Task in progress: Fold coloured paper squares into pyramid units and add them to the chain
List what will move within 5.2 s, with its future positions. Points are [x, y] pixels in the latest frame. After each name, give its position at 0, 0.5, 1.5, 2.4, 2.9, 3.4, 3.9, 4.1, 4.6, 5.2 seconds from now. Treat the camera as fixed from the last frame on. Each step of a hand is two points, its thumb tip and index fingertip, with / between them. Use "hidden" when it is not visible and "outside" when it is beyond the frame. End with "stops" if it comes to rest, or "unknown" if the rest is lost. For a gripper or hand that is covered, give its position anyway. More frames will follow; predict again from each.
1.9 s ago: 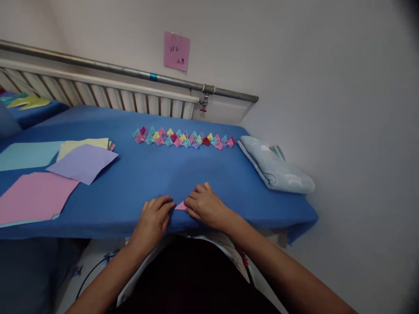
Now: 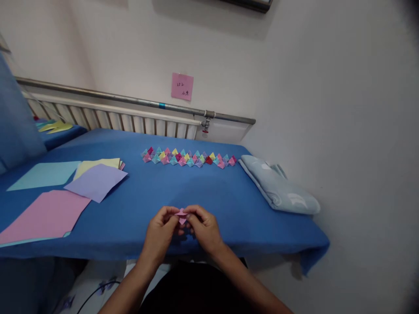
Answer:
small pink folded paper: [182, 216] [181, 217] [180, 222] [188, 227] stops
left hand: [181, 214]/[180, 212] [183, 223]/[176, 211] [184, 225]/[178, 215] [183, 232]/[188, 229] [184, 229]/[186, 228] [186, 230]/[187, 230] [187, 225]/[182, 230] stops
right hand: [187, 213]/[181, 213] [191, 217]/[185, 213] [191, 229]/[182, 225] [192, 236]/[187, 230] [191, 232]/[187, 228] [194, 230]/[191, 231] [193, 224]/[194, 230] [192, 223]/[194, 230] stops

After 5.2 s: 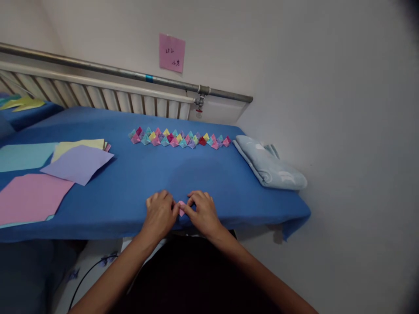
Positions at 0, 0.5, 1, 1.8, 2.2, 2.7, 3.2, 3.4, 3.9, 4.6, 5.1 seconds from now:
small pink folded paper: [181, 208] [181, 209] [182, 209] [183, 209] [184, 201] [183, 195] [185, 208] stops
left hand: [178, 202]/[174, 207] [174, 203]/[171, 205] [174, 204]/[174, 201] [177, 207]/[186, 204] [179, 202]/[179, 203] [183, 196]/[183, 198] [181, 213]/[186, 211] [180, 214]/[185, 211] [180, 212]/[183, 210] [181, 206]/[178, 211] [180, 206]/[176, 211]
right hand: [181, 202]/[187, 208] [184, 204]/[187, 205] [188, 205]/[189, 204] [194, 201]/[194, 200] [192, 198]/[192, 196] [188, 198]/[184, 200] [188, 215]/[182, 208] [188, 215]/[183, 211] [190, 212]/[185, 212] [187, 205]/[190, 211] [188, 203]/[190, 209]

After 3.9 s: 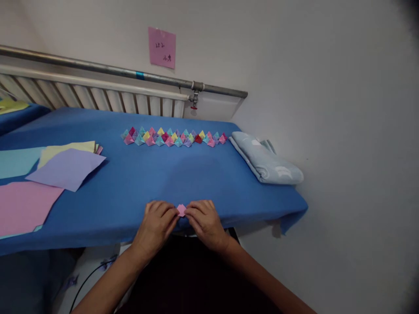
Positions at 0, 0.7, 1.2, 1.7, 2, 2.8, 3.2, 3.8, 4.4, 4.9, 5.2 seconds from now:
left hand: [177, 215]/[180, 212] [178, 208]/[175, 213] [177, 208]/[174, 213] [177, 208]/[174, 214] [177, 208]/[174, 214] [169, 223]/[181, 212] [169, 226]/[178, 213] [168, 227]/[178, 213] [167, 226]/[177, 214] [166, 226]/[177, 213] [170, 225]/[178, 212]
right hand: [187, 214]/[182, 214] [184, 206]/[187, 212] [186, 204]/[188, 210] [187, 208]/[188, 212] [186, 206]/[189, 212] [182, 207]/[187, 209] [182, 207]/[187, 209] [187, 208]/[188, 209] [185, 205]/[186, 206] [184, 206]/[188, 201] [182, 208]/[183, 203]

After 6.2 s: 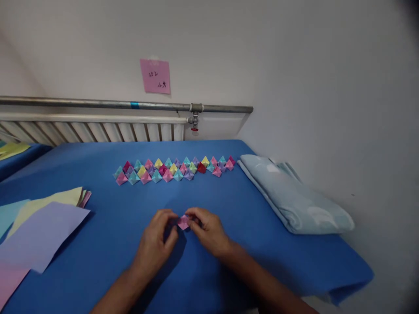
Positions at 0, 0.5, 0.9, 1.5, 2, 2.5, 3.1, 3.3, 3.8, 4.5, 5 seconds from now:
small pink folded paper: [184, 222] [182, 197] [181, 199] [178, 200] [175, 203] stops
left hand: [175, 223]/[179, 216] [180, 193]/[181, 197] [178, 196]/[180, 199] [171, 194]/[173, 197] [170, 195]/[172, 195] [168, 195]/[171, 196] [172, 197]/[175, 196] [173, 201]/[174, 194] [169, 200]/[172, 200] [169, 200]/[172, 203] [170, 200]/[173, 196]
right hand: [188, 219]/[183, 217] [184, 193]/[180, 194] [182, 195]/[180, 197] [183, 199]/[182, 200] [182, 205]/[180, 209] [180, 206]/[180, 208] [180, 202]/[176, 200] [179, 201]/[176, 203] [178, 202]/[175, 205] [177, 200]/[177, 203] [178, 198]/[176, 196]

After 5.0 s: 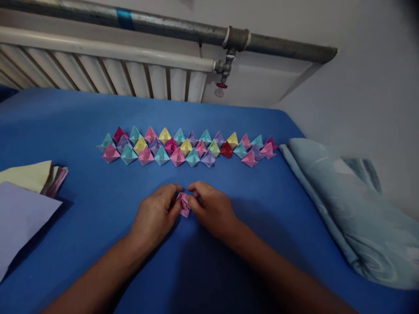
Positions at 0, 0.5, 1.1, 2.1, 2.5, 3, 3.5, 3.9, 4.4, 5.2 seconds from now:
small pink folded paper: [184, 205] [184, 203] [183, 202] [184, 213] [184, 214] [185, 211] [186, 208] stops
left hand: [179, 199]/[184, 192] [176, 198]/[177, 200] [175, 200]/[177, 196] [178, 204]/[185, 201] [182, 209]/[184, 207] [181, 204]/[180, 209] [178, 203]/[176, 209] [179, 201]/[179, 206] stops
right hand: [191, 196]/[188, 193] [193, 207]/[185, 200] [195, 202]/[184, 195] [195, 205]/[184, 202] [194, 205]/[182, 203] [192, 204]/[184, 197] [194, 202]/[192, 202] [192, 205]/[187, 209] [190, 206]/[186, 207] [190, 203]/[185, 205]

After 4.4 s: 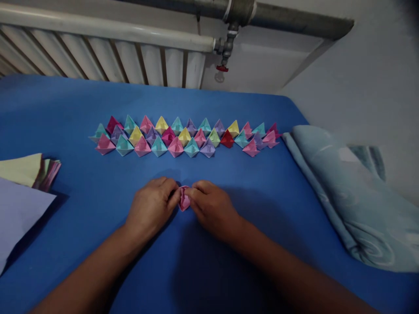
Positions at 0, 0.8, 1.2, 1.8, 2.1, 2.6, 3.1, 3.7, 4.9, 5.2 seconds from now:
left hand: [179, 189]/[175, 197] [178, 191]/[177, 194] [179, 191]/[177, 195] [178, 192]/[175, 197] [178, 191]/[175, 196] [178, 191]/[175, 199] [179, 190]/[177, 196] [177, 191]/[177, 192] [180, 205]/[184, 206] [177, 204]/[181, 205]
right hand: [189, 197]/[185, 198] [189, 194]/[184, 197] [188, 191]/[184, 188] [184, 186]/[179, 192] [186, 187]/[181, 189] [189, 187]/[187, 192] [187, 190]/[186, 193] [193, 188]/[190, 183] [192, 204]/[191, 208] [193, 204]/[190, 208]

